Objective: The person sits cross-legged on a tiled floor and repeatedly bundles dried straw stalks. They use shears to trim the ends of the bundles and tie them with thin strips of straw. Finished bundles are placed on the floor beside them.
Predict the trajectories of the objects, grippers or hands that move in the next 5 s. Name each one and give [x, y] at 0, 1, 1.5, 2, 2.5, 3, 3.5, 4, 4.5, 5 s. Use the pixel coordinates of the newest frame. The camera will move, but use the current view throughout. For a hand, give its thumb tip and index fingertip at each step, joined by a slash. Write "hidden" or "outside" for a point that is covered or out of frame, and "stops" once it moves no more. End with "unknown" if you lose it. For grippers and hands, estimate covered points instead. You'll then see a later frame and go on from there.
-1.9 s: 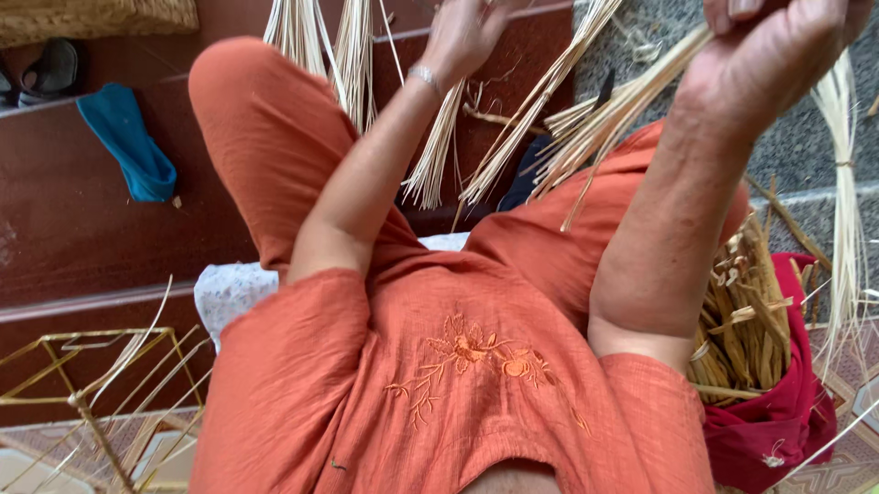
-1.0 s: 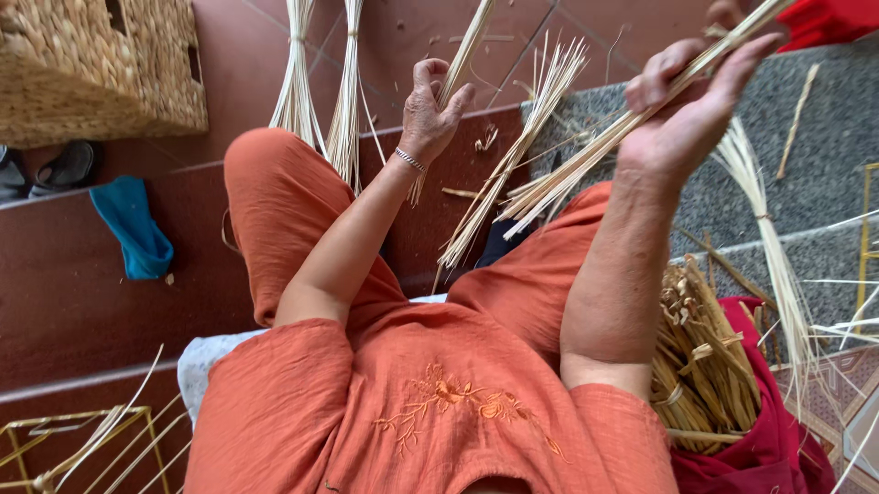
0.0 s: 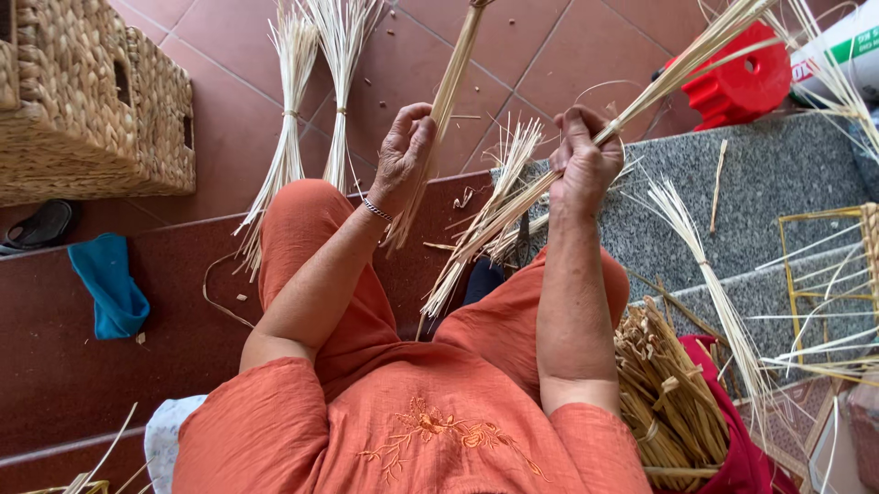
tied tan straw bundle: [611, 130] [559, 113] [561, 116] [569, 130] [619, 179] [626, 172] [626, 170] [624, 168] [617, 181] [655, 195]
slim tied straw bundle: [464, 34] [546, 87] [598, 127] [602, 134] [637, 167] [649, 161] [650, 160] [648, 156] hidden hidden
left hand: [436, 128]/[438, 115] [488, 186]/[494, 166] [467, 195]/[489, 95] [501, 146]/[502, 149] [453, 120]/[431, 120] [452, 139]/[483, 145] [447, 117]/[503, 142] [487, 203]/[518, 184] [486, 176]/[486, 180] [501, 222]/[519, 209]
right hand: [573, 112]/[574, 114] [595, 117]/[548, 92] [550, 126]/[546, 91] [570, 133]/[561, 95] [669, 138]/[660, 133] [676, 129]/[667, 121] [684, 131]/[656, 135] [676, 129]/[653, 122] [680, 124]/[662, 117] [732, 144]/[719, 134]

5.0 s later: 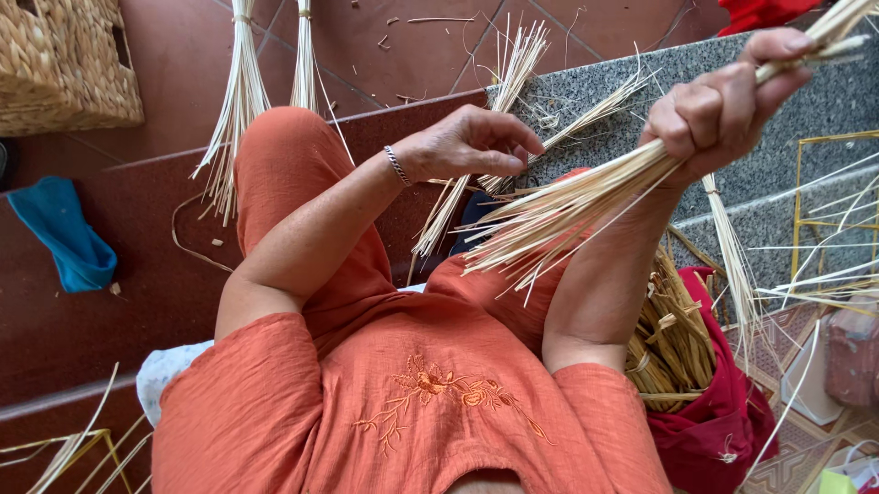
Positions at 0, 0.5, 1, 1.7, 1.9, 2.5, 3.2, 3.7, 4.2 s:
tied tan straw bundle: [700, 130] [684, 125] [647, 126] [673, 98] [671, 96] [707, 53] [574, 15] [571, 92] [545, 117]
left hand: [519, 167]/[540, 150] [550, 182]/[557, 178] [557, 117]/[555, 124] [509, 139]/[538, 122] [508, 136]/[527, 123] [488, 121]/[496, 113] [488, 147]/[490, 148] [480, 179]/[473, 178] [454, 187]/[446, 190]
right hand: [806, 65]/[801, 55] [775, 70]/[754, 61] [736, 60]/[727, 41] [748, 63]/[719, 48] [747, 44]/[710, 50] [709, 43]/outside [627, 71]/[667, 24] [686, 78]/[680, 81] [757, 98]/[742, 101]

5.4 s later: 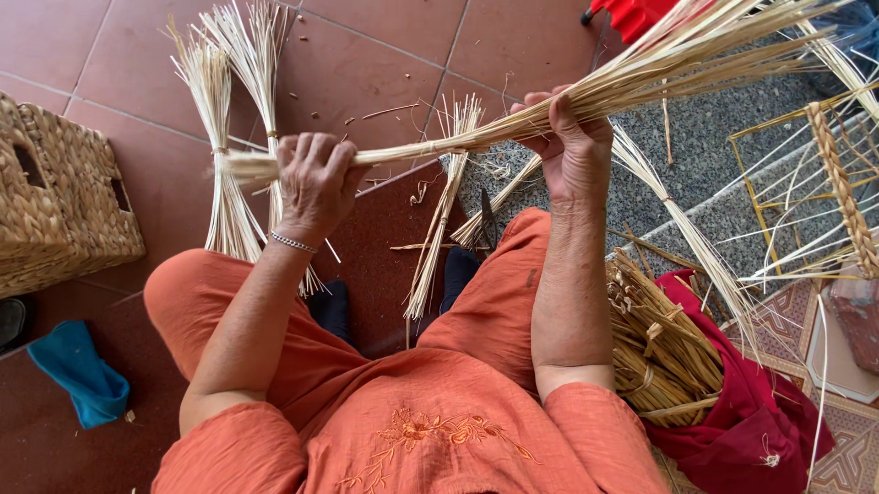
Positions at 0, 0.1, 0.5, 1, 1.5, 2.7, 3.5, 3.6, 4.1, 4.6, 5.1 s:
tied tan straw bundle: [474, 140] [463, 139] [446, 143] [421, 138] [404, 127] [398, 124] [356, 112] [350, 115] [357, 128] [362, 140] [351, 156]
left hand: [372, 161]/[353, 151] [369, 166]/[352, 129] [432, 167]/[431, 166] [430, 146]/[411, 145] [409, 128]/[389, 130] [390, 115]/[378, 117] [364, 112]/[346, 111] [358, 109]/[340, 103] [359, 121]/[347, 108] [360, 137]/[359, 120] [358, 146]/[362, 127]
right hand: [558, 104]/[554, 94] [550, 101]/[548, 93] [508, 110]/[504, 94] [506, 124]/[500, 127] [587, 113]/[582, 113] [629, 88]/[611, 92] [568, 90]/[569, 89] [584, 87]/[589, 85] [538, 99]/[540, 90] [572, 87]/[574, 103] [562, 96]/[572, 76]

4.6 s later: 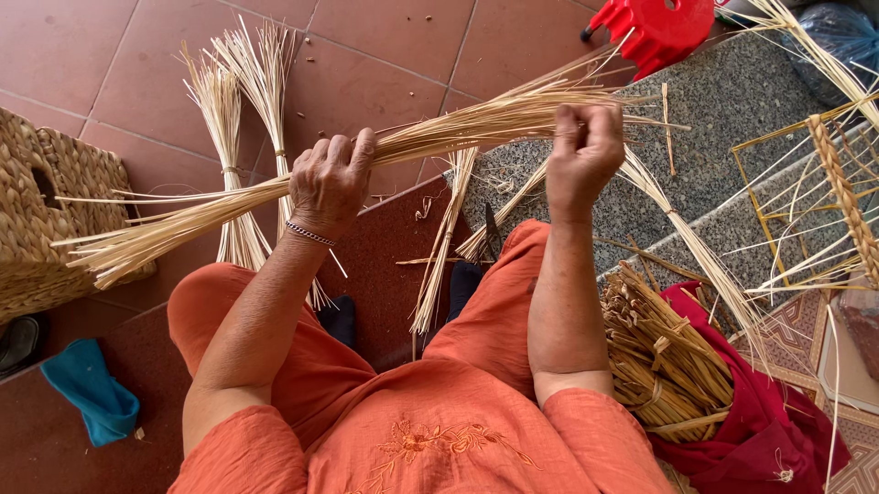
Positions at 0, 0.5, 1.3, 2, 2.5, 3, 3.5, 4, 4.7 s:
tied tan straw bundle: [368, 151] [358, 167] [336, 175] [290, 159] [351, 140] [363, 148] [372, 146] [373, 150] [386, 174]
black metal shears: [493, 236] [493, 236] [493, 236] [493, 236] [493, 236] [493, 236] [503, 231] [530, 232] [572, 149]
left hand: [367, 149]/[365, 132] [364, 157]/[368, 139] [344, 156]/[354, 142] [305, 147]/[306, 131] [360, 160]/[359, 147] [365, 162]/[379, 175] [373, 164]/[382, 175] [373, 166]/[385, 171] [386, 190]/[392, 191]
right hand: [568, 99]/[570, 114] [559, 107]/[567, 88] [686, 132]/[674, 125] [660, 137]/[690, 129] [645, 140]/[642, 142] [505, 246]/[506, 244] [500, 237]/[507, 228] [525, 224]/[516, 220] [589, 148]/[538, 126]

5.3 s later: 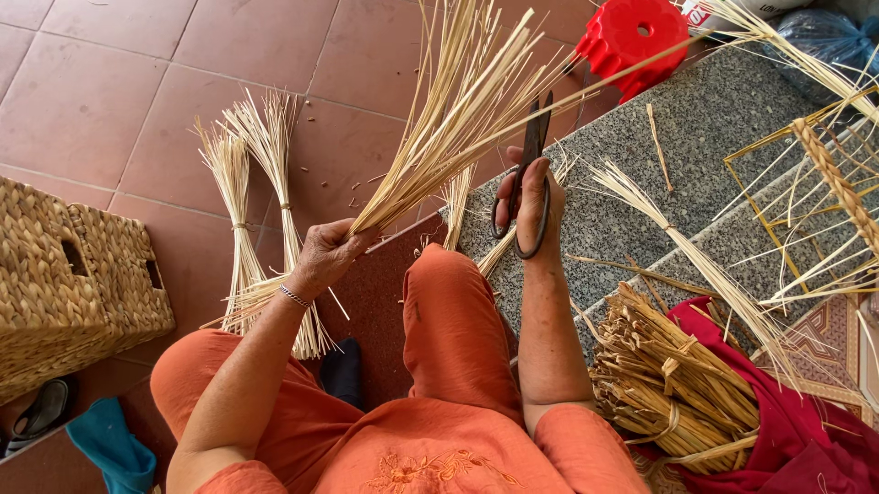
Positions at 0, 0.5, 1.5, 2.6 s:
tied tan straw bundle: [371, 217] [367, 213] [359, 197] [364, 199]
black metal shears: [529, 172] [537, 170] [543, 209] [520, 291]
left hand: [372, 232]/[379, 230] [369, 227]/[379, 231] [362, 215]/[368, 217] [371, 212]/[370, 209]
right hand: [547, 164]/[511, 154] [559, 169]/[511, 163] [542, 206]/[528, 192] [532, 166]/[523, 163]

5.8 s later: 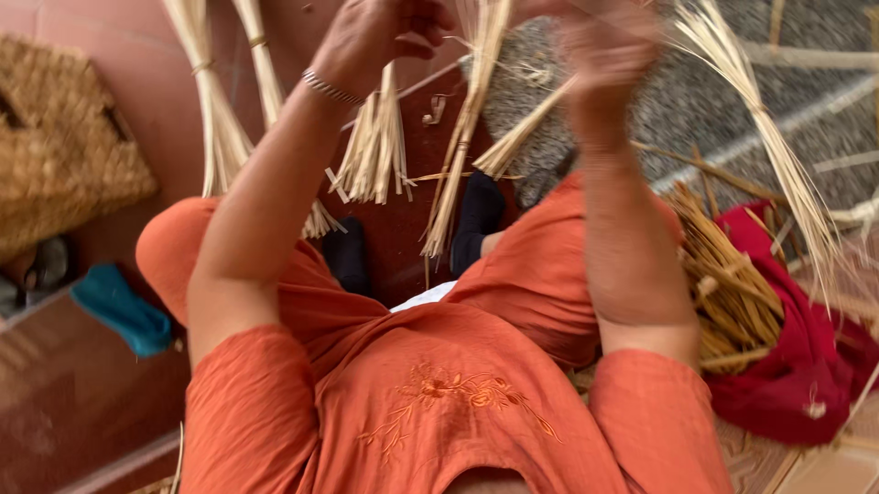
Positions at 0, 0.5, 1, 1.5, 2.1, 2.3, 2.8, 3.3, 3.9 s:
thick pale straw bundle: [203, 69] [203, 69] [203, 69] [203, 69] [203, 69] [203, 69] [149, 123] [220, 69] [389, 40]
thin straw tying strip: [419, 82] [414, 78] [411, 74] [378, 128] [373, 141] [366, 117] [338, 27] outside outside
left hand: outside/[436, 10] outside [384, 19]/outside [368, 108]/[374, 107] [256, 152]/[185, 149] [263, 158]/[203, 161] [193, 145]/[179, 126] [281, 129]/[260, 133] [411, 191]/[394, 119]
right hand: [566, 9]/[555, 1] [377, 111]/[377, 80] [428, 105]/[428, 105] [385, 144]/[388, 142] [374, 145]/[375, 144] [374, 136]/[375, 131] [357, 95]/[359, 91] [342, 12]/outside [386, 50]/[381, 45]

